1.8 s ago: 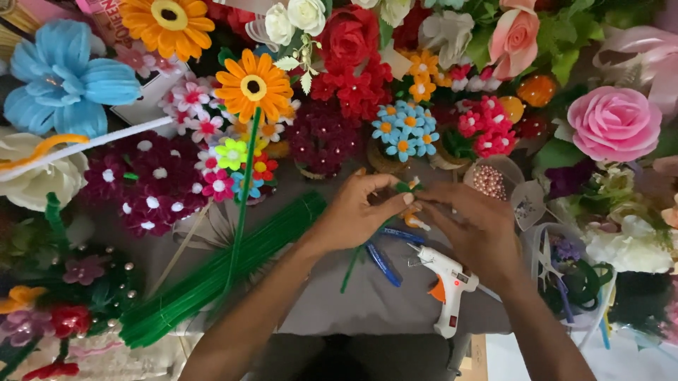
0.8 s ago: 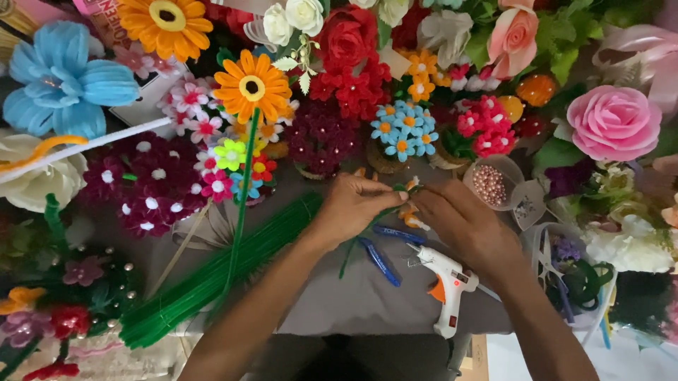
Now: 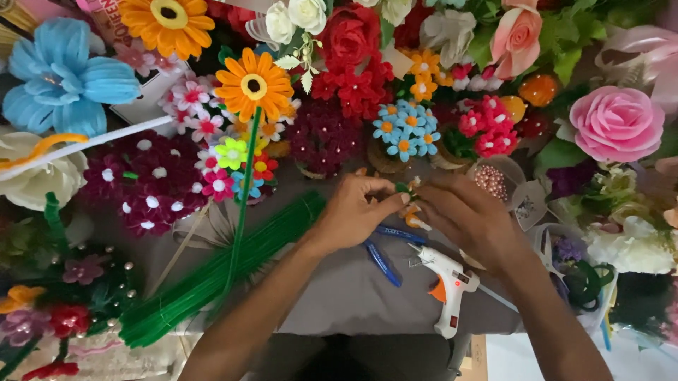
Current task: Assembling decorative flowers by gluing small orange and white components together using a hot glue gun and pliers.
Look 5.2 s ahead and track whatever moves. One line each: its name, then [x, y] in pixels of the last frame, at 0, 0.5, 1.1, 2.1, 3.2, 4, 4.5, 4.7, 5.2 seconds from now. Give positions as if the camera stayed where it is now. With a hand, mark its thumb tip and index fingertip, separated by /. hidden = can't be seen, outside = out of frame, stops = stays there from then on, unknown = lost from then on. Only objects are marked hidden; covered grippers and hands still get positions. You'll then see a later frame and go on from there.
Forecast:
green pipe cleaner with leaf loops: [404, 192] [406, 196] [416, 203] [412, 201] [420, 219] [415, 199] stops
left hand: [406, 195]/[405, 210] [409, 206]/[403, 219] [419, 211]/[412, 211] [422, 208]/[413, 217] [423, 211]/[422, 212] [412, 191]/[414, 191] stops
right hand: [420, 209]/[415, 192] [426, 222]/[415, 205] [428, 219]/[426, 216] [426, 214]/[419, 207] [432, 209]/[430, 224] [420, 215]/[419, 200] [426, 208]/[418, 201] [428, 214]/[415, 204] [421, 212]/[418, 207]

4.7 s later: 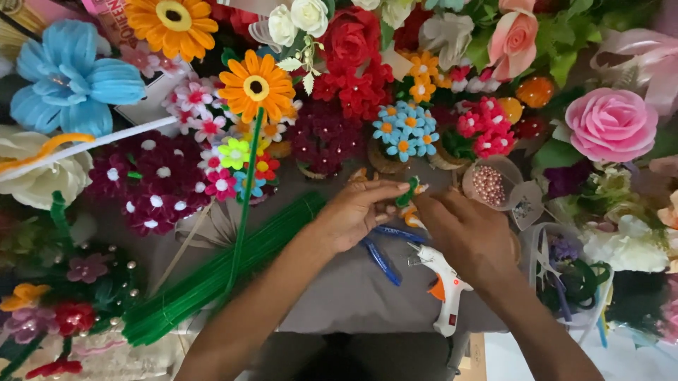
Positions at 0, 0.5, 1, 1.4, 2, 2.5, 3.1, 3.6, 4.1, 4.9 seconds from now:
green pipe cleaner with leaf loops: [407, 196] [409, 198] [419, 193] [426, 201] [427, 208] [424, 207] [417, 203] [419, 210] [425, 199] [418, 205]
left hand: [403, 189]/[409, 186] [407, 191]/[413, 188] [413, 201]/[418, 190] [425, 214]/[425, 204] [431, 214]/[428, 216] [432, 211]/[429, 215] [424, 210]/[424, 213] [428, 218]/[427, 212] [422, 202]/[418, 191] [417, 206]/[415, 197]
right hand: [426, 212]/[413, 202] [419, 209]/[416, 205] [422, 201]/[431, 195] [443, 200]/[444, 201] [443, 205]/[439, 212] [447, 216]/[435, 206] [449, 220]/[432, 209] [432, 217]/[427, 206] [434, 204]/[437, 198] [437, 221]/[428, 209]

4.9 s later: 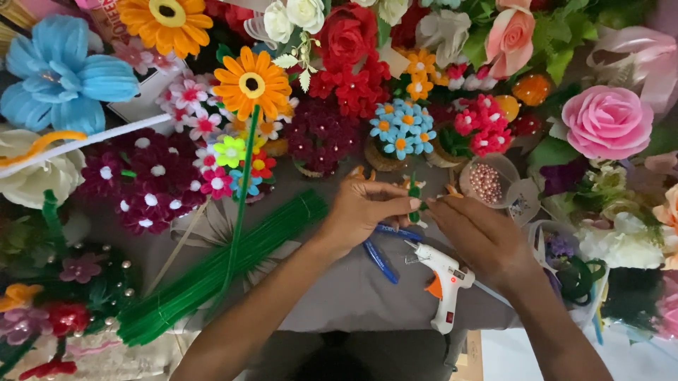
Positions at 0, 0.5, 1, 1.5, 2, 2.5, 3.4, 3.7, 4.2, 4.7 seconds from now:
green pipe cleaner with leaf loops: [416, 203] [422, 199] [424, 207] [426, 210] [421, 214] [412, 189] [413, 190] [414, 188] [413, 189] [345, 228]
left hand: [415, 204]/[413, 195] [418, 206]/[417, 190] [422, 211]/[422, 192] [424, 211]/[424, 203] [419, 213]/[423, 206] [403, 183]/[415, 174] [396, 188]/[406, 176] [401, 184]/[408, 171] [399, 186]/[405, 177] [313, 200]/[307, 191]
right hand: [435, 219]/[426, 207] [436, 223]/[428, 207] [438, 212]/[431, 197] [445, 216]/[432, 202] [441, 223]/[432, 206] [440, 210]/[431, 196] [460, 207]/[449, 199] [463, 212]/[450, 198] [445, 201]/[435, 194] [379, 248]/[383, 246]

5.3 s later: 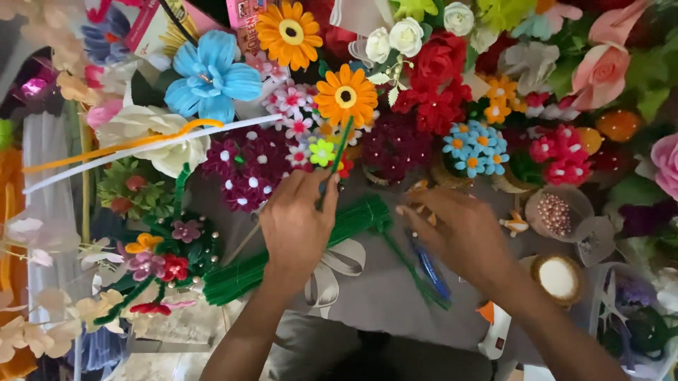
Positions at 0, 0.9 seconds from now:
long straight green pipe cleaner: [325, 188] [435, 254]
left hand: [333, 178]/[327, 176] [448, 226]/[448, 222]
right hand: [404, 213]/[406, 203] [489, 207]/[495, 188]

